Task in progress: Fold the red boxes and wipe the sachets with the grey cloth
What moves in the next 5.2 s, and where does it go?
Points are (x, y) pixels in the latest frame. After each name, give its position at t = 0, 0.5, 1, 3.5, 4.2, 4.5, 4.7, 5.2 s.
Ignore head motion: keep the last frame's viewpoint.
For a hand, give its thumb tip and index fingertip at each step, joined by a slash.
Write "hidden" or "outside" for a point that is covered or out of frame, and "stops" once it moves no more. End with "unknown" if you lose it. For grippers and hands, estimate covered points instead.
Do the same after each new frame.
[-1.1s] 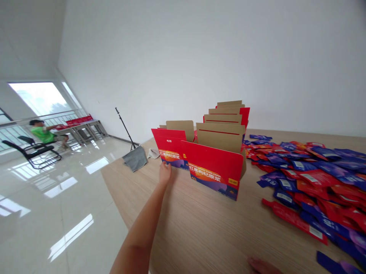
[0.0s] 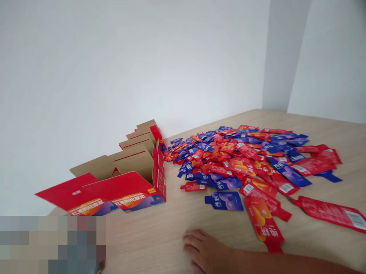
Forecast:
grey cloth: hidden (202, 214) (206, 170) (236, 192) (239, 189) (247, 185) (243, 185) (236, 187)
red sachet: hidden hidden hidden (220, 180) (231, 169) (233, 191) (218, 182) (204, 180)
red sachet: (263, 221) (262, 205) hidden hidden (269, 157) stops
right hand: (194, 269)/(186, 255) (271, 230)/(254, 202) unknown

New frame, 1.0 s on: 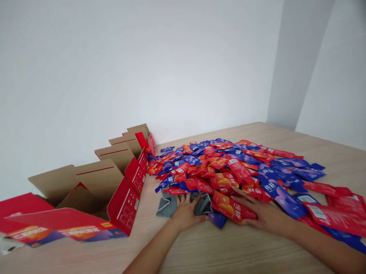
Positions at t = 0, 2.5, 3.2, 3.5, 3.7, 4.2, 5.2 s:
grey cloth: (183, 203) (212, 252) (218, 248) (231, 244) (226, 241) (216, 240) (241, 235)
red sachet: hidden (194, 227) (213, 210) (210, 246) (193, 226) (176, 219) (213, 247)
left hand: (209, 219)/(201, 193) outside/(166, 249) (201, 235)/(195, 216) (205, 237)/(195, 226) (192, 226)/(189, 216) (173, 218)/(171, 218) (213, 255)/(211, 236)

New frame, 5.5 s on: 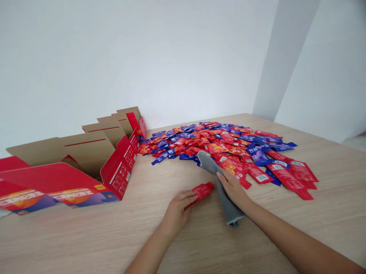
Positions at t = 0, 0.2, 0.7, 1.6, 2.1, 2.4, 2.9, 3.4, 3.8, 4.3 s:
grey cloth: (222, 190) (208, 213) (202, 222) (193, 215) (205, 199) (203, 199) (212, 201) (219, 213) (228, 191) (233, 181)
red sachet: (199, 193) (200, 199) (209, 198) (196, 192) (188, 198) (186, 200) (144, 226) (166, 228) (95, 232) (88, 219)
left hand: (190, 204)/(200, 197) (193, 210)/(203, 206) (188, 210)/(187, 186) (186, 197)/(186, 189) (187, 196)/(183, 190) (189, 199)/(188, 191) (159, 230)/(162, 209) (177, 252)/(187, 228) (113, 224)/(117, 209) (171, 155)/(166, 151)
right hand: (217, 175)/(210, 170) (200, 200)/(192, 193) (192, 218)/(188, 198) (197, 213)/(182, 201) (206, 193)/(197, 184) (206, 194)/(195, 185) (199, 197)/(198, 181) (215, 207)/(200, 196) (227, 186)/(216, 177) (236, 176)/(227, 165)

